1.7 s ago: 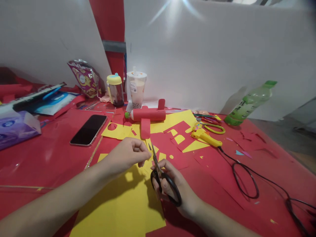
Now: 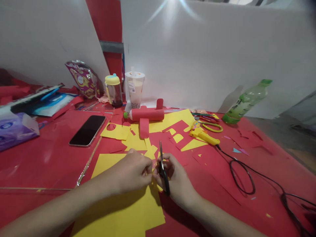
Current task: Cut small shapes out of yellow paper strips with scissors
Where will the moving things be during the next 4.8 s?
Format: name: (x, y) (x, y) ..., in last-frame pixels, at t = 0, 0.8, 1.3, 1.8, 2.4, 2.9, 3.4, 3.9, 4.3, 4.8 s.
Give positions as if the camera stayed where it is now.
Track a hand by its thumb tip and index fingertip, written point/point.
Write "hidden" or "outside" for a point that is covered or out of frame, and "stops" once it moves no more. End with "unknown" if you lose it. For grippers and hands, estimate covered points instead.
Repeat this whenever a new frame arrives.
black-handled scissors: (163, 170) (170, 161) (166, 164) (161, 170) (161, 168) (161, 168) (160, 168) (161, 169) (159, 169) (158, 171)
small yellow paper piece: (153, 171) (159, 165) (155, 157) (153, 152) (155, 152) (154, 152) (154, 152) (154, 152) (152, 153) (151, 154)
left hand: (149, 173)/(145, 180) (158, 164)/(152, 174) (153, 154)/(150, 165) (154, 154)/(151, 167) (157, 154)/(154, 168) (157, 154)/(154, 170) (155, 155)/(153, 167) (154, 154)/(154, 167) (151, 155)/(151, 168) (150, 156)/(147, 168)
right hand: (151, 177)/(159, 164) (157, 166)/(167, 156) (158, 168)/(162, 158) (160, 180)/(157, 167) (162, 178)/(156, 168) (164, 176)/(156, 168) (163, 176)/(157, 169) (163, 179)/(157, 170) (162, 179)/(159, 172) (161, 182)/(157, 171)

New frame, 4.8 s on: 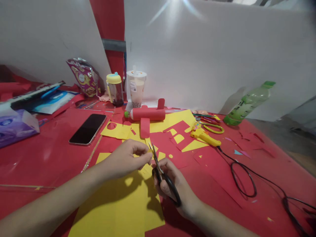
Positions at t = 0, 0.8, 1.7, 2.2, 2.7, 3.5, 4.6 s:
black-handled scissors: (159, 171) (157, 172) (164, 167) (158, 175) (159, 171) (168, 163) (161, 168)
small yellow paper piece: (152, 154) (149, 156) (149, 162) (151, 179) (154, 174) (159, 164) (153, 149)
left hand: (151, 156)/(148, 167) (147, 157)/(140, 167) (148, 165)/(141, 174) (143, 184)/(138, 185) (147, 175)/(140, 181) (157, 166)/(149, 175) (154, 152)/(151, 165)
right hand: (162, 183)/(157, 171) (159, 185)/(157, 172) (160, 170)/(161, 163) (148, 188)/(154, 168) (154, 177)/(157, 163) (156, 167)/(165, 156) (166, 180)/(157, 168)

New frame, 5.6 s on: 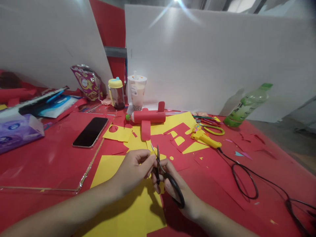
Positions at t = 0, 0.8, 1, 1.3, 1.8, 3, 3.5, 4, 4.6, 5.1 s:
black-handled scissors: (161, 171) (161, 172) (162, 172) (161, 172) (161, 171) (163, 169) (161, 172) (165, 168) (170, 165) (162, 168)
small yellow paper piece: (155, 153) (155, 154) (154, 153) (154, 153) (153, 153) (148, 157) (152, 180) (156, 173) (160, 166) (154, 154)
left hand: (156, 154)/(155, 169) (155, 156)/(154, 168) (156, 155)/(154, 168) (156, 154)/(155, 167) (156, 155)/(153, 169) (149, 161)/(142, 173) (149, 182)/(140, 184) (151, 178)/(145, 183) (158, 169)/(150, 179) (154, 154)/(150, 167)
right hand: (166, 180)/(157, 173) (167, 180)/(159, 174) (167, 179)/(159, 174) (167, 179)/(160, 173) (167, 181)/(160, 174) (155, 178)/(161, 166) (150, 186)/(158, 166) (154, 178)/(162, 161) (158, 170)/(168, 157) (162, 178)/(159, 163)

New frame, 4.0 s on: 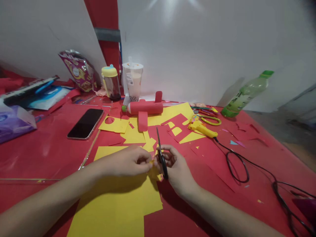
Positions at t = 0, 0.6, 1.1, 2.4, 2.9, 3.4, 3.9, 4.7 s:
black-handled scissors: (161, 157) (167, 153) (158, 157) (158, 160) (158, 159) (157, 159) stops
small yellow paper piece: (152, 162) (156, 155) (150, 143) (152, 143) (152, 144) (151, 144) (150, 144) (147, 146)
left hand: (148, 166)/(141, 172) (155, 157)/(147, 167) (150, 143)/(146, 156) (152, 144)/(148, 159) (152, 146)/(149, 159) (152, 144)/(148, 159) (150, 145)/(145, 158) (147, 146)/(138, 158)
right hand: (150, 166)/(159, 150) (155, 159)/(165, 146) (157, 165)/(155, 152) (164, 169)/(155, 160) (161, 166)/(155, 160) (161, 166)/(156, 161) (160, 168)/(157, 161) (158, 170)/(154, 160)

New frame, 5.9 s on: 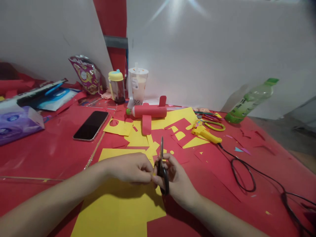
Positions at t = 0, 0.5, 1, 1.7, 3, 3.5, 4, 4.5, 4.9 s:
black-handled scissors: (162, 169) (156, 173) (157, 171) (166, 160) (160, 166) (161, 166) (161, 166) (160, 167) (159, 167)
small yellow paper piece: (153, 176) (151, 180) (153, 175) (157, 162) (154, 149) (155, 149) (154, 149) (153, 149) (150, 150)
left hand: (146, 178)/(139, 182) (142, 182)/(138, 182) (146, 179)/(141, 186) (153, 162)/(144, 170) (153, 150)/(149, 162) (153, 151)/(149, 164) (153, 150)/(148, 163) (153, 150)/(145, 162) (150, 152)/(142, 162)
right hand: (150, 180)/(158, 162) (152, 185)/(153, 168) (153, 179)/(153, 165) (155, 166)/(164, 154) (166, 177)/(157, 164) (168, 176)/(158, 165) (167, 175)/(158, 165) (165, 177)/(156, 166) (161, 179)/(157, 167)

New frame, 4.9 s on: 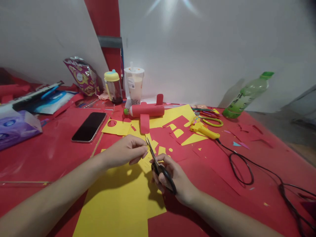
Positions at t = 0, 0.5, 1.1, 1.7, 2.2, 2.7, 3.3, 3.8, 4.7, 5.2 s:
black-handled scissors: (157, 165) (164, 160) (164, 161) (166, 158) (158, 167) (157, 167) (157, 167) (158, 167) (159, 166) (173, 145)
small yellow paper piece: (148, 149) (153, 168) (154, 168) (156, 162) (149, 149) (151, 151) (151, 151) (151, 151) (148, 152) (153, 151)
left hand: (147, 150)/(140, 161) (148, 170)/(139, 175) (152, 171)/(145, 177) (152, 162)/(143, 168) (148, 149)/(140, 160) (149, 152)/(141, 162) (149, 153)/(142, 163) (150, 152)/(142, 164) (148, 152)/(139, 162) (150, 147)/(151, 157)
right hand: (159, 176)/(156, 165) (152, 169)/(160, 156) (152, 171)/(162, 155) (155, 165)/(163, 153) (164, 181)/(155, 164) (165, 180)/(155, 167) (166, 178)/(153, 167) (165, 177)/(153, 168) (163, 174)/(157, 163) (167, 149)/(170, 142)

